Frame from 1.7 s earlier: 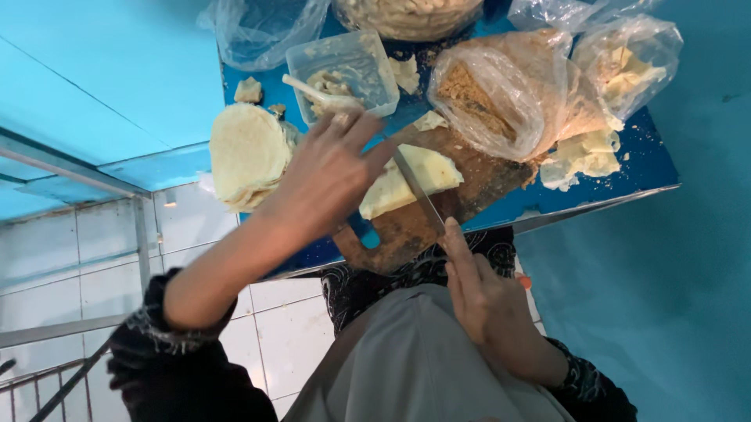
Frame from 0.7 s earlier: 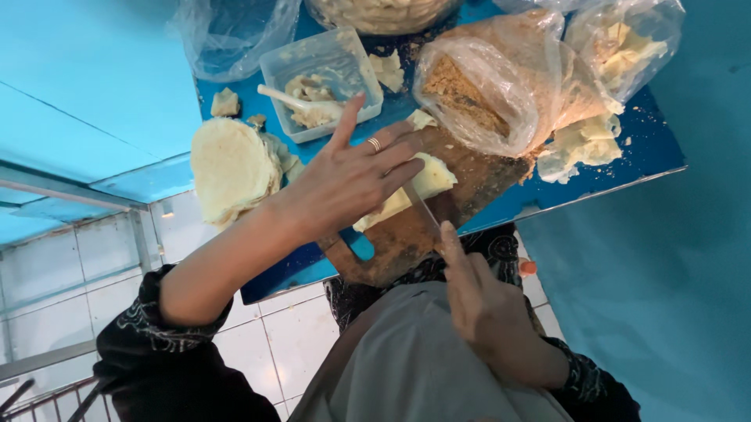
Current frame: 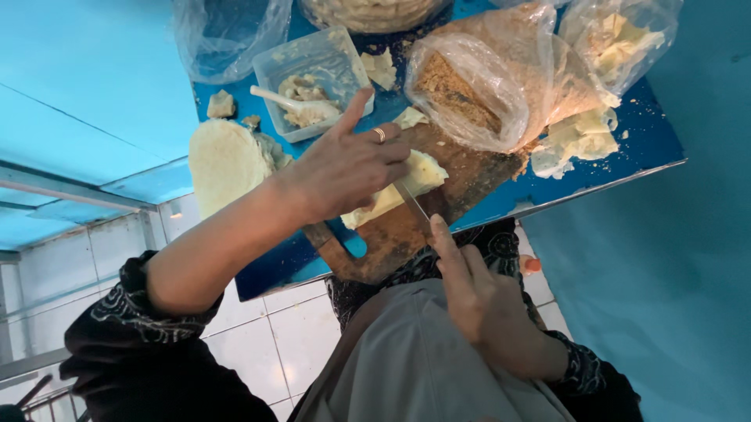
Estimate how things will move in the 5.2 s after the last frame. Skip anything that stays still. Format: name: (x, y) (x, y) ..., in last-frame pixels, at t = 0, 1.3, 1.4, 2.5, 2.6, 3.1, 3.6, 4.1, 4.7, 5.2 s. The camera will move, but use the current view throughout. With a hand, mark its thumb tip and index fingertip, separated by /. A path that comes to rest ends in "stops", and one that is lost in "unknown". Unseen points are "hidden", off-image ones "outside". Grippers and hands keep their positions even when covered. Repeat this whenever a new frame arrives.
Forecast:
knife with wooden handle: (427, 220) (403, 207) (406, 206) (418, 196) (411, 188) (528, 233) (584, 36) (576, 59) (588, 64) (588, 64)
wedge-shaped stack of cut wrappers: (373, 206) (370, 204) (364, 198) (375, 197) (373, 195) (380, 185) (372, 182) (374, 179) (376, 164) (316, 169)
wedge-shaped stack of cut wrappers: (425, 171) (425, 171) (425, 171) (425, 171) (425, 171) (425, 171) (425, 171) (425, 171) (413, 160) (426, 119)
left hand: (363, 198)/(391, 172) (365, 175)/(368, 181) (356, 187)/(373, 170) (372, 189)/(397, 157) (375, 188)/(398, 156) (375, 188)/(403, 149) (369, 192)/(353, 158) (368, 193)/(355, 142) (383, 182)/(371, 146) (321, 180)/(295, 134)
right hand: (439, 270)/(436, 220) (442, 263)/(417, 218) (444, 261)/(417, 213) (458, 249)/(432, 198) (450, 249)/(429, 197) (605, 270)/(599, 209) (609, 87)/(614, 66) (596, 95)/(631, 44) (411, 149)/(416, 120) (428, 120)/(411, 79)

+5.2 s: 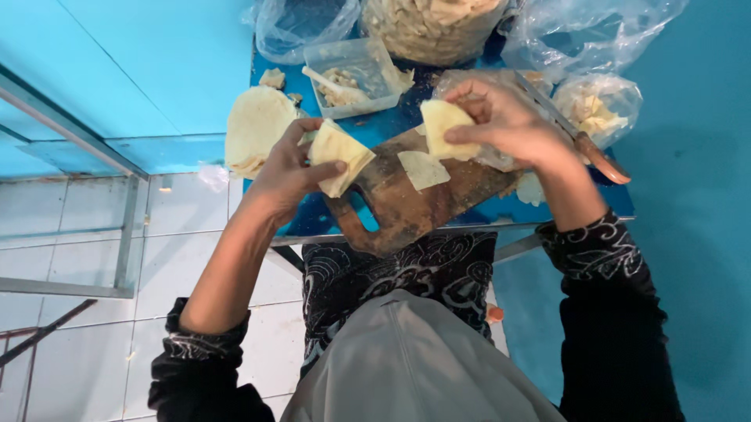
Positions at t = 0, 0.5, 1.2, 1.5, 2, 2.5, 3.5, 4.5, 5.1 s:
wedge-shaped stack of cut wrappers: (339, 157) (348, 163) (389, 212) (391, 209) (346, 116) (309, 39) stops
wedge-shaped stack of cut wrappers: (447, 129) (419, 169) (407, 192) (408, 194) (355, 104) (314, 35) stops
small piece of pastry wrapper: (272, 79) (272, 79) (272, 79) (272, 79) (272, 79) (272, 79) (278, 80) (277, 70) (419, 104)
torn wrapper scrap: (401, 80) (401, 80) (401, 80) (401, 80) (401, 80) (401, 80) hidden (586, 171) hidden
left hand: (342, 167)/(327, 126) (349, 184)/(338, 126) (387, 178)/(407, 188) (401, 200)/(401, 198) (302, 13)/(302, 3) (331, 29)/(303, 3) (290, 88)/(269, 78) (264, 85)/(264, 83) (394, 110)/(409, 120)
right hand: (442, 140)/(436, 106) (426, 181)/(422, 130) (411, 211)/(395, 167) (432, 227)/(423, 145) (482, 259)/(482, 222) (480, 259)/(478, 234) (401, 83)/(403, 80) (596, 192)/(596, 181) (508, 169)/(507, 130)

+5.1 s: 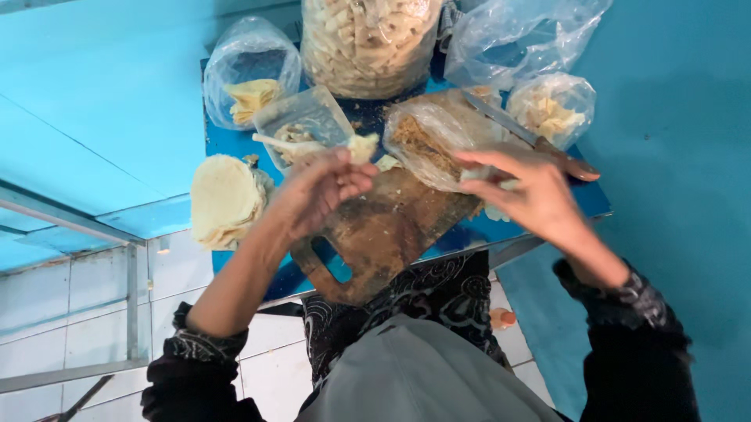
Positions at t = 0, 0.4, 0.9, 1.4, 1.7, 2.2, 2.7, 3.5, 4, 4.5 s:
small piece of pastry wrapper: (363, 148) (386, 220) (365, 231) (377, 232) (374, 232) (375, 235) stops
left hand: (344, 154)/(364, 158) (373, 227)/(391, 218) (366, 261)/(366, 230) (383, 260)/(371, 243) (376, 262)/(380, 234) (377, 266)/(380, 241) (371, 274)/(373, 251) (370, 264)/(371, 245) (364, 254)/(360, 246) (367, 260)/(363, 241)
right hand: (470, 190)/(460, 153) (396, 212)/(392, 209) (378, 234)/(371, 218) (353, 164)/(346, 150) (352, 176)/(351, 162) (352, 185)/(353, 155) (418, 234)/(388, 230) (386, 257)/(381, 241) (382, 252)/(389, 242) (386, 247)/(387, 238)

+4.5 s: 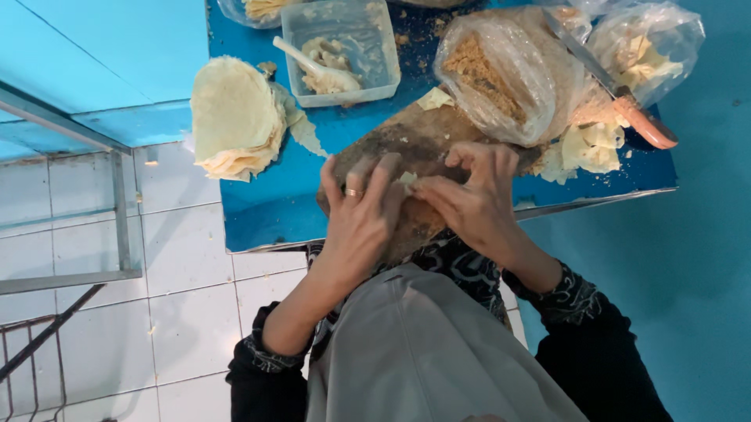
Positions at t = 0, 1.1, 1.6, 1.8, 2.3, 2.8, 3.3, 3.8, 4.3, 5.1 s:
small piece of pastry wrapper: (407, 182) (410, 178) (410, 190) (407, 183) (411, 162) (410, 137) (394, 137) (358, 137) (317, 147) (348, 156)
left hand: (395, 206)/(394, 185) (394, 186)/(393, 175) (393, 194)/(390, 187) (388, 190)/(386, 183) (397, 174)/(392, 163) (388, 146)/(394, 144) (373, 138)/(379, 138) (362, 145)/(356, 125) (322, 156)/(304, 136) (348, 163)/(337, 150)
right hand: (419, 194)/(422, 184) (421, 178)/(417, 170) (412, 198)/(415, 175) (416, 210)/(410, 160) (416, 170)/(415, 129) (429, 163)/(442, 100) (413, 149)/(400, 87) (377, 148)/(371, 96) (388, 98)/(388, 89) (385, 146)/(363, 140)

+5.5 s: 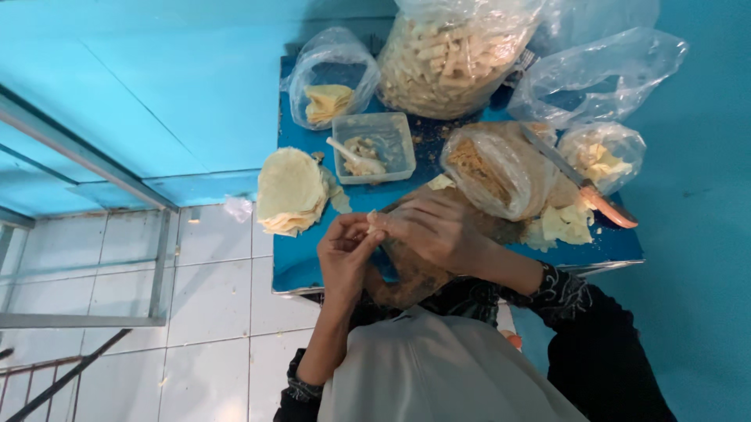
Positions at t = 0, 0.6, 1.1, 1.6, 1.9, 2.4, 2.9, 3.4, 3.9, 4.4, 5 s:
stack of round pastry wrappers: (292, 191) (292, 191) (284, 194) (323, 195) (319, 254) (254, 256) (309, 245) (316, 247) (322, 235) (311, 243) (304, 210)
thin bunch of round wrappers: hidden hidden hidden hidden hidden hidden hidden hidden hidden (341, 197) (394, 238)
long torn wrapper scrap: (340, 202) (340, 202) (340, 202) (340, 202) (340, 202) (447, 217) (555, 233) hidden hidden hidden hidden
left hand: (382, 233)/(372, 216) (267, 188)/(247, 188) (276, 183)/(241, 157) (314, 236)/(323, 210) (315, 288)/(308, 277) (251, 279)/(222, 279) (324, 274)/(332, 252) (277, 305)/(280, 302) (311, 301)/(315, 288) (311, 252)/(279, 227) (367, 243)/(377, 223)

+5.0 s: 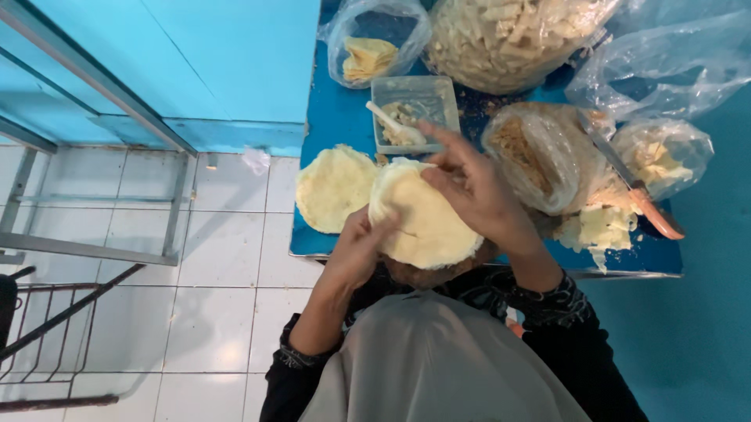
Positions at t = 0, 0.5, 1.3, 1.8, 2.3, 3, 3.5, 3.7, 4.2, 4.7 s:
thin bunch of round wrappers: (425, 216) (414, 192) (398, 212) (338, 201) (410, 196) (410, 207) (334, 197) (286, 204) (314, 213) (314, 217)
single thin pastry wrapper: hidden hidden hidden hidden hidden (428, 224) (512, 188) (598, 162) (454, 190) (449, 192)
wooden cutting board: (475, 229) (475, 229) (475, 229) (451, 199) stops
left hand: (396, 217)/(406, 198) (378, 209)/(406, 195) (365, 226)/(376, 221) (301, 224)/(311, 196) (401, 222)/(400, 204) (410, 215)/(406, 195) (297, 209)/(302, 191) (249, 225)/(262, 203) (278, 224)/(289, 207) (277, 229)/(288, 212)
right hand: (430, 174)/(428, 128) (424, 218)/(426, 216) (441, 252)/(440, 215) (416, 254)/(417, 224) (426, 211)/(430, 203) (450, 209)/(453, 187) (555, 188)/(559, 158) (575, 176)/(602, 157) (437, 233)/(433, 204) (447, 217)/(438, 195)

